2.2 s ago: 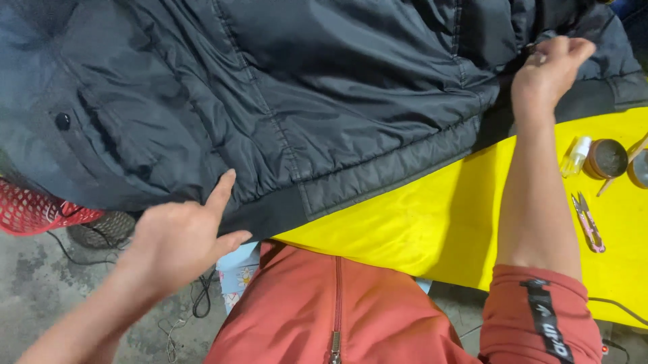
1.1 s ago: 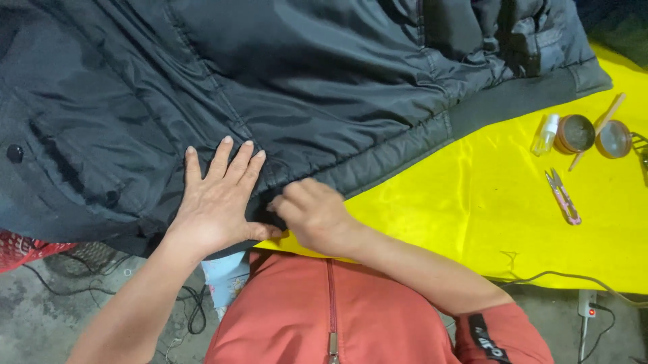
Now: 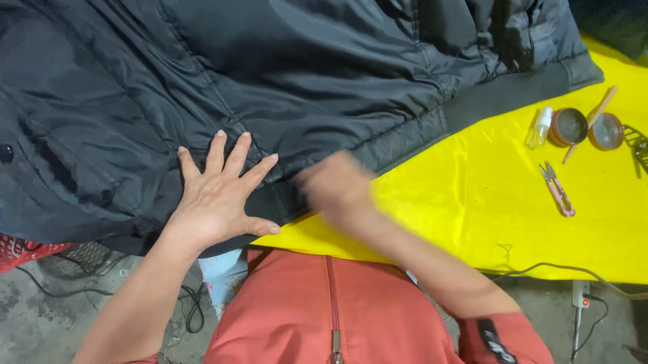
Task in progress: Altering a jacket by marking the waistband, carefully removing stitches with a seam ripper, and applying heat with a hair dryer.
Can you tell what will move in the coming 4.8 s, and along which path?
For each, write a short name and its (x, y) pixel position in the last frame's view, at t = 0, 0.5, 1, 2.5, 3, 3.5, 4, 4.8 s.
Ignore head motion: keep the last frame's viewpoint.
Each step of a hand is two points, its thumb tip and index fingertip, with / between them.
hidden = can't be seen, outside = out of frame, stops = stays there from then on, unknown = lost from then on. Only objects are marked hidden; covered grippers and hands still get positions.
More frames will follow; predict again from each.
left hand: (275, 233)/(273, 158) (276, 231)/(272, 157) (274, 230)/(271, 155) (275, 230)/(265, 156) (275, 231)/(266, 155) (275, 228)/(264, 153) (274, 229)/(263, 154) (271, 187)/(279, 171)
right hand: (309, 187)/(313, 189) (374, 168)/(365, 168) (415, 146)/(413, 144) (345, 140)/(345, 141) (272, 206)/(272, 194) (335, 175)/(334, 179) (392, 143)/(387, 141) (411, 144)/(410, 123)

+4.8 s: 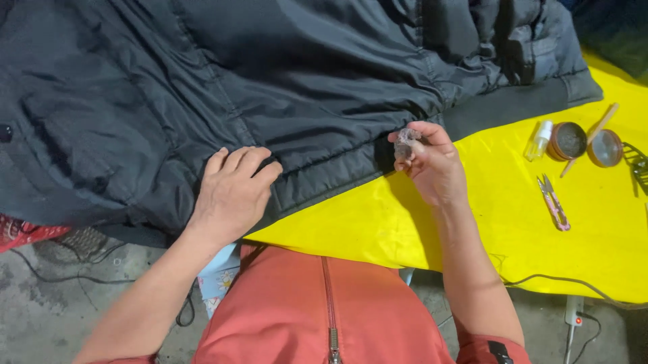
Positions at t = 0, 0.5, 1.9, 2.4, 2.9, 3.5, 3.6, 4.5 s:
small grey cloth wad: (406, 145) hidden hidden (493, 124) (303, 199) (304, 158) (309, 146) (408, 120)
left hand: (270, 184)/(279, 168) (292, 214)/(279, 162) (293, 212)/(278, 159) (296, 213)/(279, 159) (293, 219)/(279, 159) (273, 227)/(254, 149) (272, 225)/(247, 158) (271, 225)/(247, 158)
right hand: (412, 149)/(412, 127) (380, 166)/(374, 166) (573, 139)/(568, 133) (490, 137)/(495, 114) (310, 202)/(300, 189) (304, 169)/(296, 154) (312, 159)/(306, 141) (396, 127)/(395, 112)

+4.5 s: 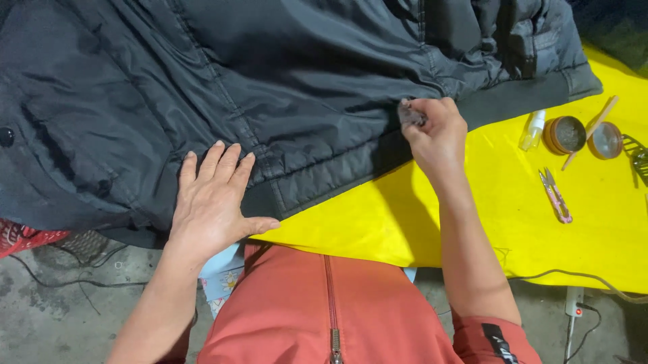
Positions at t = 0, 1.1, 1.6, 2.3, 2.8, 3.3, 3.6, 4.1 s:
small grey cloth wad: (410, 115) (402, 153) (370, 152) (429, 113) (389, 136) (320, 149) (388, 127) (422, 136)
left hand: (274, 223)/(248, 156) (281, 222)/(269, 155) (282, 223)/(270, 156) (336, 235)/(345, 180) (309, 252)/(307, 197) (308, 250)/(307, 204) (309, 250)/(308, 203) (278, 210)/(271, 180)
right hand: (398, 123)/(396, 107) (397, 159)/(394, 143) (374, 161)/(365, 143) (428, 124)/(435, 105) (380, 149)/(379, 131) (335, 172)/(327, 152) (382, 143)/(376, 127) (408, 150)/(405, 131)

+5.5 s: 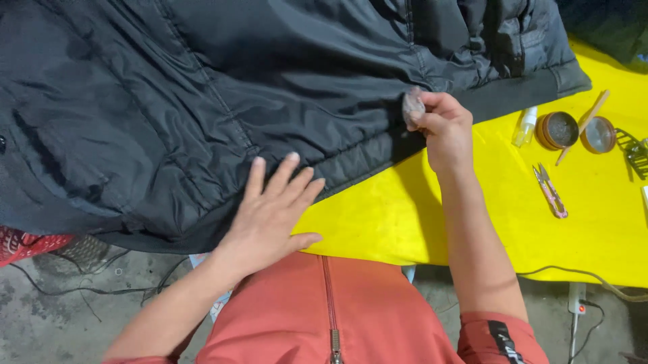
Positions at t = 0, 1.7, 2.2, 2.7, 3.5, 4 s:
small grey cloth wad: (412, 109) (523, 146) (518, 139) (518, 140) (517, 144) (517, 146)
blue hair dryer: hidden hidden hidden (353, 215) (300, 205) (335, 238)
right hand: (410, 118)/(411, 103) (525, 136)/(559, 137) (520, 129)/(542, 129) (520, 133)/(543, 133) (487, 126)/(500, 113) (404, 134)/(421, 100)

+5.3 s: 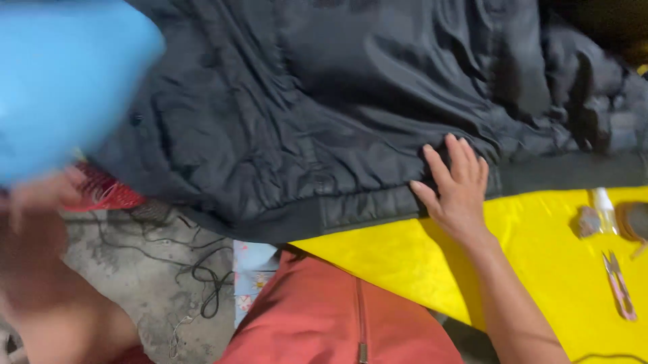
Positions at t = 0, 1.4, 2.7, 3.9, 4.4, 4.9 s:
black padded jacket: (354, 106) (354, 106) (354, 106) (349, 99) (351, 76) (353, 84)
blue hair dryer: (61, 86) hidden hidden hidden (117, 21) (117, 21)
left hand: (83, 183)/(59, 178) (197, 106)/(196, 80) (349, 222)/(343, 169) (361, 183)/(357, 159) (359, 181)/(366, 170) (372, 181)/(380, 176)
right hand: (413, 183)/(426, 148) (345, 224)/(341, 190) (402, 181)/(404, 146) (387, 157)/(390, 160) (410, 138)/(402, 128) (394, 136)/(390, 150)

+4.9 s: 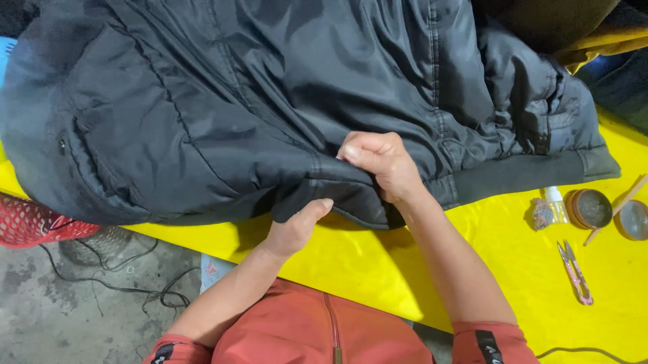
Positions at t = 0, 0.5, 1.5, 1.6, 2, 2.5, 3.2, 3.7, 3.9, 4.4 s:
black padded jacket: (299, 101) (297, 103) (295, 97) (293, 97) (295, 104) (291, 102) (296, 108) (300, 86) (315, 83) (299, 87)
left hand: (329, 198)/(336, 193) (328, 197)/(336, 186) (354, 200)/(354, 176) (354, 197)/(348, 173) (347, 208)/(342, 188) (342, 212)/(342, 172) (373, 213)/(367, 176) (380, 181)/(390, 148) (319, 144)/(331, 100) (309, 116)/(317, 116)
right hand: (345, 152)/(343, 167) (322, 171)/(312, 168) (341, 161)/(342, 165) (341, 160)/(343, 166) (352, 156)/(351, 157) (365, 171)/(371, 168) (362, 165)/(365, 155) (422, 130)/(417, 134) (420, 130)/(421, 137) (414, 123)/(415, 131)

